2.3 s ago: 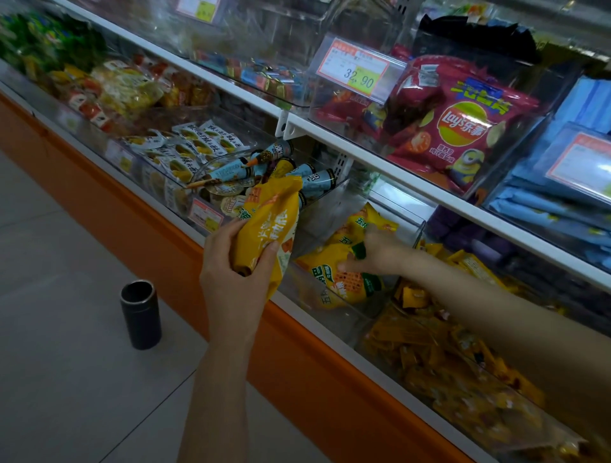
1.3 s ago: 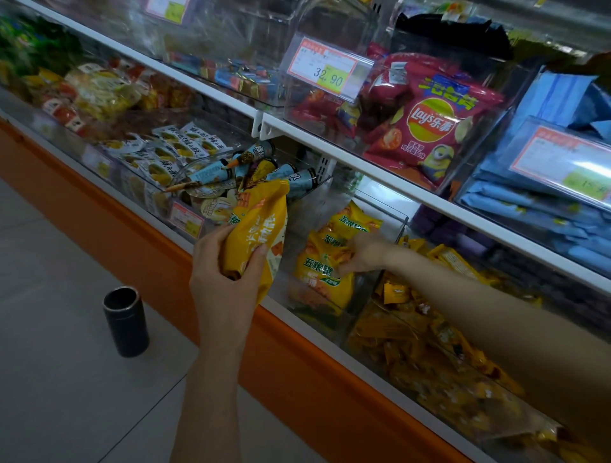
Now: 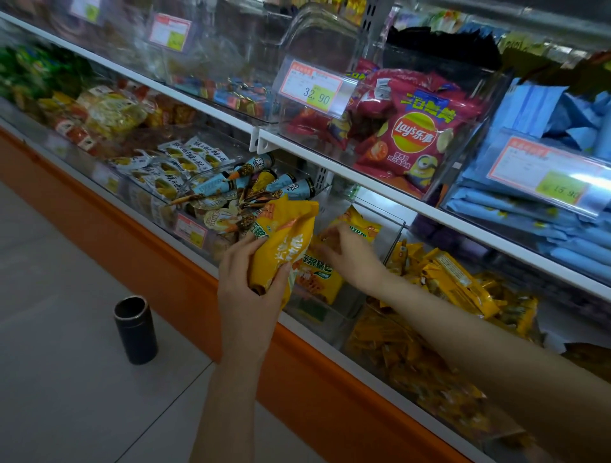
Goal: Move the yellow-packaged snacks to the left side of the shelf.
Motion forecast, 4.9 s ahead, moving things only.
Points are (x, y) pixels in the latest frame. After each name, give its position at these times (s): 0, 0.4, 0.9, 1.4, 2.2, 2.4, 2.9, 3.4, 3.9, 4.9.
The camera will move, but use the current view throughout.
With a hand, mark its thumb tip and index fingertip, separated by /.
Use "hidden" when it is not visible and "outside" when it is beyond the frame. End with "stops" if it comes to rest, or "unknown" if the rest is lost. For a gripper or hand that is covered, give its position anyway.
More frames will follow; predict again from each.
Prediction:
yellow rice cracker bag: (284, 246) (330, 247) (342, 246) (355, 240) (323, 259) (311, 260) (310, 271) (312, 273) (319, 272) (318, 275)
yellow rice cracker bag: (320, 275) (320, 275) (320, 275) (321, 266) (318, 217) (318, 218) (321, 226) (332, 235) (351, 241) (352, 238)
left hand: (288, 261)/(267, 232) (346, 302)/(333, 264) (326, 269)/(309, 233) (314, 263)/(308, 225) (302, 219)/(309, 209) (310, 204)/(316, 205) (315, 247)/(309, 213) (312, 250)/(307, 244) (326, 243)/(339, 224) (356, 239)/(354, 212)
right hand: (313, 242)/(323, 235) (328, 249)/(343, 235) (349, 242)/(349, 230) (359, 249)/(377, 225) (330, 262)/(345, 242) (312, 267)/(331, 249) (323, 231)/(333, 204) (340, 254)/(339, 234) (366, 233)/(360, 217) (379, 229)/(356, 224)

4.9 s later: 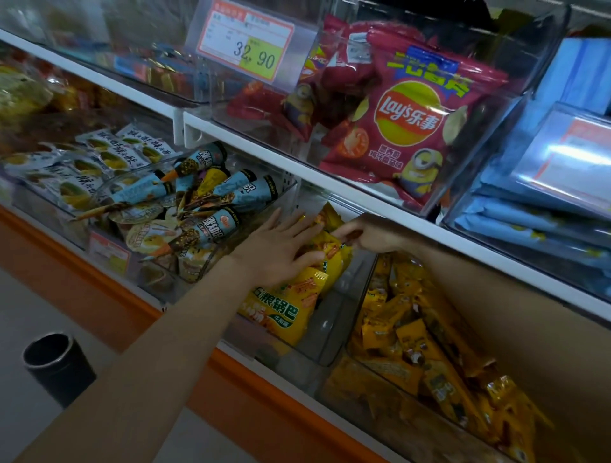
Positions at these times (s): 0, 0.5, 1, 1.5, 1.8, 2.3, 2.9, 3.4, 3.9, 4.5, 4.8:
yellow rice cracker bag: (284, 304) (292, 301) (300, 297) (298, 298) (285, 300) (286, 300) (286, 301) (305, 298) stops
yellow rice cracker bag: (325, 260) (323, 250) (325, 251) (318, 252) (321, 249) (323, 252) (311, 251) (316, 243) (318, 236) stops
yellow rice cracker bag: (329, 224) (334, 223) (345, 224) (340, 222) (333, 220) stops
left hand: (330, 256)/(327, 218) (333, 248)/(334, 212) (328, 248)/(331, 225) (328, 245)/(322, 226) (312, 267)/(315, 233) (274, 298)/(310, 246) (269, 305)/(293, 259) (289, 287)/(308, 247) (297, 288)/(295, 237) (293, 340)/(288, 326) (263, 402)/(281, 351)
right hand: (358, 237)/(331, 230) (347, 227)/(348, 215) (348, 213)/(347, 217) (338, 213)/(336, 206) (324, 246)/(324, 230) (331, 242)/(333, 231) (299, 255)/(301, 255) (326, 239)/(329, 244) (313, 276)/(312, 252) (317, 328)/(317, 281) (358, 446)/(363, 366)

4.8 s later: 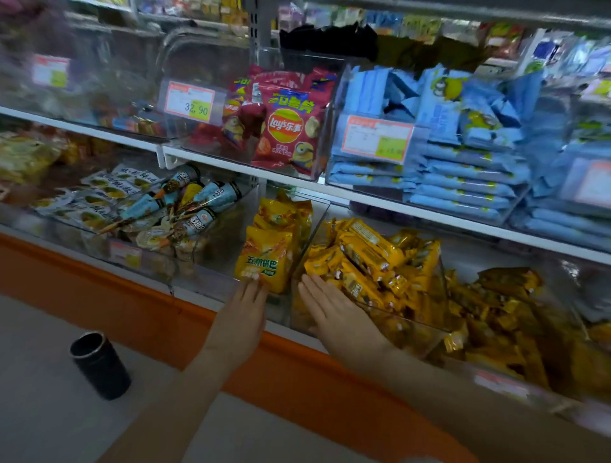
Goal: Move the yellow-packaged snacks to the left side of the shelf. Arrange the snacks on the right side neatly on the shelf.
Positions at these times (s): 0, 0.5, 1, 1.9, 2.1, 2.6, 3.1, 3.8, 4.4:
yellow wrapped snack bar: hidden (423, 247) (435, 251) (559, 337) outside (573, 312) (550, 301) (549, 304) (561, 315)
left hand: (250, 331)/(258, 297) (366, 299)/(368, 271) (388, 292)/(383, 269) (540, 318)/(512, 305) (606, 360)/(601, 353) (567, 304)/(548, 287) (546, 293)/(531, 278) (545, 296)/(523, 279) (557, 308)/(537, 284)
right hand: (313, 339)/(307, 288) (395, 328)/(398, 291) (419, 279)/(427, 241) (552, 382)/(570, 367) outside (598, 331)/(593, 311) (548, 333)/(542, 319) (552, 337)/(539, 326) (604, 333)/(584, 311)

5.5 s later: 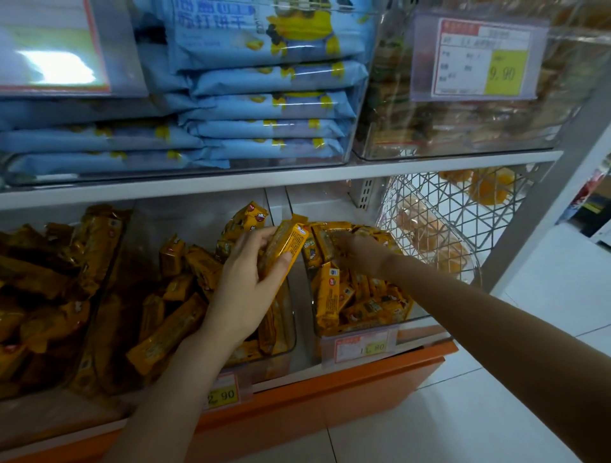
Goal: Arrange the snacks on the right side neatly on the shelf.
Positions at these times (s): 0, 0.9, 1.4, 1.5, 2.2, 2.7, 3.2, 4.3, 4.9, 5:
yellow wrapped snack bar: (284, 248) (301, 282) (234, 264) (226, 261) (275, 248) (263, 252) (242, 279) (286, 265) (285, 257) (284, 252)
yellow wrapped snack bar: hidden hidden hidden hidden (349, 277) (349, 278) (337, 227) hidden hidden hidden
left hand: (290, 251)/(285, 228) (306, 282)/(313, 250) (232, 249)/(222, 230) (226, 243)/(218, 227) (278, 241)/(274, 217) (266, 241)/(260, 221) (240, 263)/(234, 248) (287, 258)/(294, 241) (286, 252)/(292, 236) (286, 248)/(290, 229)
right hand: (333, 260)/(331, 237) (387, 305)/(384, 282) (306, 235)/(322, 227) (292, 250)/(301, 237) (344, 295)/(341, 258) (335, 270)/(346, 271) (332, 224)/(353, 241) (337, 258)/(316, 234) (347, 240)/(329, 222) (338, 237)/(321, 212)

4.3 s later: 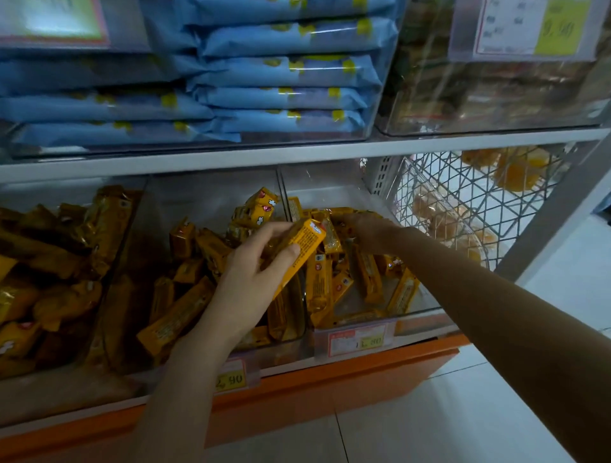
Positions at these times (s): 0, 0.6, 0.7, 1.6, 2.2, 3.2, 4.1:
yellow wrapped snack bar: (298, 250) (297, 242) (296, 236) (282, 228) (272, 227) (287, 227) (292, 230)
yellow wrapped snack bar: (318, 284) (318, 284) (318, 284) (318, 284) (318, 284) (320, 289) (347, 301)
yellow wrapped snack bar: hidden hidden (336, 213) (356, 194) (318, 218) (311, 233) (311, 233)
left hand: (299, 243)/(307, 225) (298, 236)/(305, 219) (298, 232)/(302, 213) (283, 220)/(272, 201) (272, 213)/(259, 198) (289, 213)/(274, 193) (295, 215)/(281, 194)
right hand: (349, 244)/(328, 220) (360, 227)/(342, 207) (351, 223)/(334, 197) (362, 196)/(370, 191) (316, 205)/(324, 222) (306, 281)/(345, 253) (357, 266)/(338, 237)

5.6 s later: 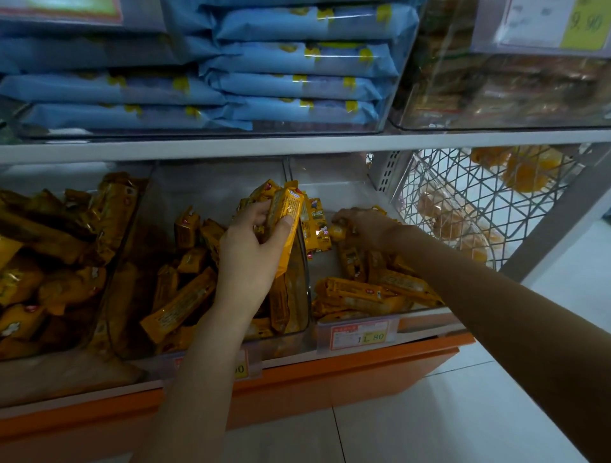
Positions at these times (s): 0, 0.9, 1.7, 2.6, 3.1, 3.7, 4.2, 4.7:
yellow wrapped snack bar: (284, 227) (289, 224) (286, 220) (271, 221) (273, 219) (276, 218) stops
yellow wrapped snack bar: (316, 227) (316, 227) (316, 227) (317, 218) (329, 197) (316, 221) stops
yellow wrapped snack bar: (341, 229) (342, 212) (342, 228) (342, 228) (342, 228) (344, 225) (346, 223) (330, 224)
left hand: (286, 212)/(273, 193) (290, 210)/(277, 192) (286, 203)/(274, 187) (272, 202)/(260, 189) (271, 203)/(261, 190) (274, 201)/(264, 185) (278, 202)/(269, 186) (278, 202)/(269, 186)
right hand: (340, 245)/(334, 220) (335, 220)/(343, 225) (360, 229)/(370, 205) (296, 228)/(302, 237) (342, 216)/(346, 204) (314, 226)/(319, 230) (352, 225)/(352, 235) (333, 216)/(333, 210)

